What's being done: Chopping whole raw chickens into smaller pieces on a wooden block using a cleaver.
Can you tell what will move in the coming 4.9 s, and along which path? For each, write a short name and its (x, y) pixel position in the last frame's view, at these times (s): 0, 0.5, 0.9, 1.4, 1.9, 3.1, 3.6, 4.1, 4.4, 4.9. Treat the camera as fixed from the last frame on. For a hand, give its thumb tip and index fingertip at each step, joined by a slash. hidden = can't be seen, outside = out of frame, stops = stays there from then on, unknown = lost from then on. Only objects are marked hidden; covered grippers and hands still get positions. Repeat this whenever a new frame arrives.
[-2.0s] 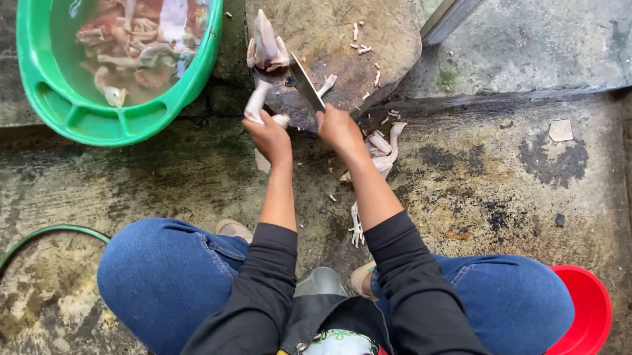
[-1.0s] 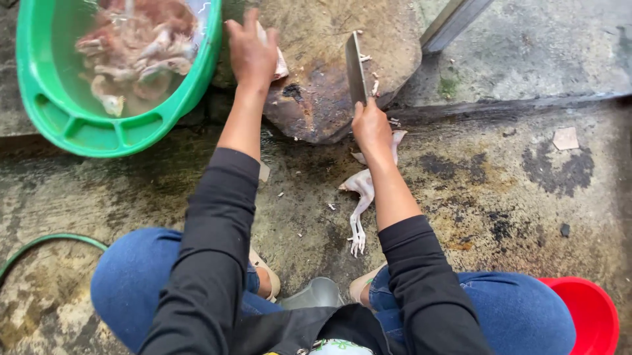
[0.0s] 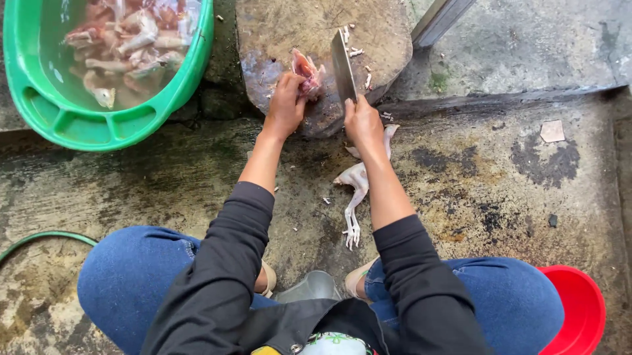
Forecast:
steel cleaver: (343, 67) (317, 39) (316, 57) (311, 56) (311, 43) (314, 89) (360, 50) (367, 44) (359, 44) (359, 48)
raw chicken torso piece: (306, 75) (309, 77) (305, 78) (302, 81) (304, 87) (274, 100) (316, 107) (216, 38) hidden hidden
bloody chicken torso half: hidden hidden hidden hidden hidden (327, 83) (326, 76) (228, 29) hidden hidden
left hand: (302, 95)/(302, 79) (305, 92)/(307, 81) (301, 93)/(300, 84) (295, 92)/(294, 79) (291, 88)/(293, 77) (242, 79)/(242, 73) (334, 83)/(319, 58) (187, 4)/(185, 9) (265, 54)/(259, 59) (357, 197)/(342, 174)
right hand: (347, 99)/(351, 103) (328, 80)/(334, 85) (328, 92)/(331, 95) (323, 90)/(331, 90) (324, 80)/(332, 75) (328, 117)/(334, 122) (364, 82)/(371, 82) (367, 76)/(372, 78) (361, 68)/(367, 68) (362, 72)/(368, 72)

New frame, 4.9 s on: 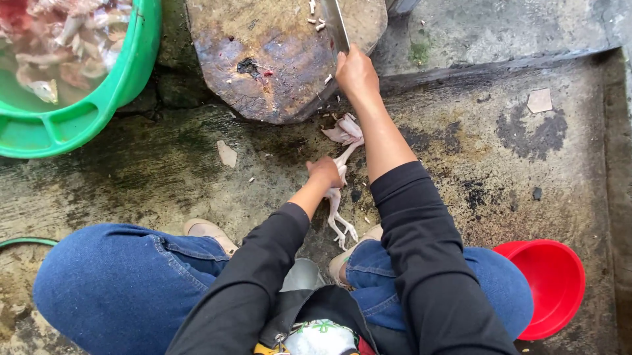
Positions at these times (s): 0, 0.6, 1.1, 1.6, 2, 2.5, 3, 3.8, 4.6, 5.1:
steel cleaver: (336, 24) (333, 23) (342, 20) (336, 19) (333, 17) (337, 8) outside (235, 50) (237, 37) (290, 65)
pink chicken piece with wing: (344, 129) (346, 146) (349, 152) (248, 82) hidden hidden hidden hidden hidden hidden
plucked chicken carcass with feet: (337, 175) (331, 187) (331, 187) (331, 187) (331, 187) (330, 178) (307, 61) (274, 76) (278, 73) (308, 67)
left hand: (343, 186)/(328, 161) (339, 143)/(339, 143) (344, 159)/(346, 147) (239, 72)/(254, 77) (292, 99)/(293, 102) (340, 157)/(335, 157) (266, 40)/(287, 49) (258, 97)/(253, 100) (256, 108)/(253, 110) (225, 92)/(225, 91)
right hand: (340, 52)/(348, 51) (341, 62)/(349, 58) (348, 59)/(357, 57) (343, 59)/(353, 60) (340, 53)/(350, 52) (344, 48)/(355, 45) outside (272, 94)/(278, 90) (266, 93)/(275, 91) (305, 96)/(314, 96)

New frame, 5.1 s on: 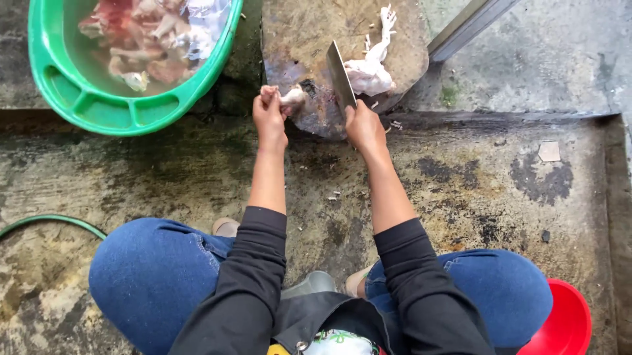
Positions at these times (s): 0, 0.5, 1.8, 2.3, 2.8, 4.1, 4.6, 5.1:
steel cleaver: (341, 77) (339, 39) (402, 80) (400, 60) (377, 86) (353, 79) (347, 49) (330, 57)
plucked chicken carcass with feet: (367, 75) (367, 75) (371, 75) (340, 70) (345, 69) (338, 72) (338, 67) (337, 63)
chicken head and neck: (286, 97) (310, 99) hidden hidden hidden hidden hidden hidden
left hand: (274, 91)/(273, 90) (296, 109)/(302, 106) (362, 82)/(352, 76) (329, 88)/(318, 59) (333, 91)/(324, 58) (327, 82)/(322, 63) (316, 77)/(319, 62) (318, 78)/(320, 62)
right hand: (348, 106)/(354, 108) (342, 80)/(346, 83) (395, 103)/(393, 107) (386, 100)/(384, 100) (380, 121)/(383, 124) (367, 114)/(369, 114) (362, 85)/(366, 83) (343, 94)/(350, 94)

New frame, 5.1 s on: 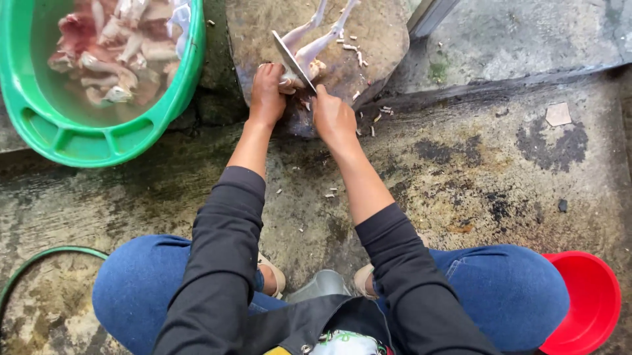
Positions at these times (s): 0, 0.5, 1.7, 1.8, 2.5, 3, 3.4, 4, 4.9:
steel cleaver: (293, 62) (309, 85) (320, 43) (300, 79) (314, 94) (354, 106) (341, 49) (325, 70) (323, 42)
plucked chicken carcass with feet: (300, 67) (316, 82) (308, 89) (308, 84) (310, 60) (320, 63) (315, 68) (305, 86) (307, 95)
chicken breast with wings: hidden hidden hidden hidden (232, 75) (254, 50) stops
left hand: (288, 84)/(286, 69) (293, 94)/(287, 76) (294, 106)/(286, 84) (295, 106)/(285, 86) (256, 75)/(235, 65) (312, 61)/(300, 58) (313, 66)/(303, 52) (302, 82)/(290, 70) (302, 92)/(291, 88)
right hand: (314, 96)/(322, 94) (322, 119)/(328, 115) (323, 92)/(332, 85) (318, 111)/(325, 106) (332, 121)/(339, 119) (354, 130)/(355, 133) (345, 98)/(349, 96) (335, 104)/(339, 103) (332, 80)/(338, 74)

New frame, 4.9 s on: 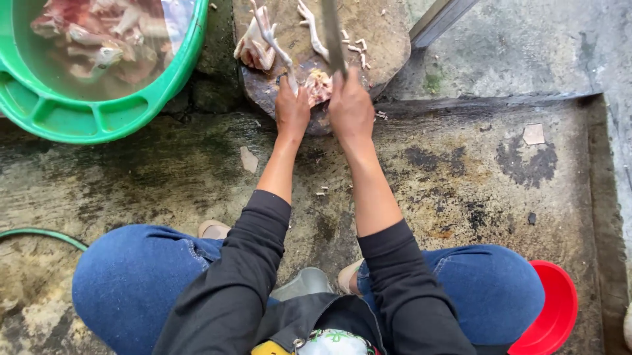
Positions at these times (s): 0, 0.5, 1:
steel cleaver: (333, 35) (350, 61) (357, 51)
plucked chicken carcass with feet: (313, 87) (288, 90) (307, 128)
left hand: (304, 84)/(293, 78) (282, 89)/(269, 78) (312, 110)/(304, 118)
right hand: (338, 74)/(344, 69) (352, 94)/(357, 97) (366, 88)/(370, 85)

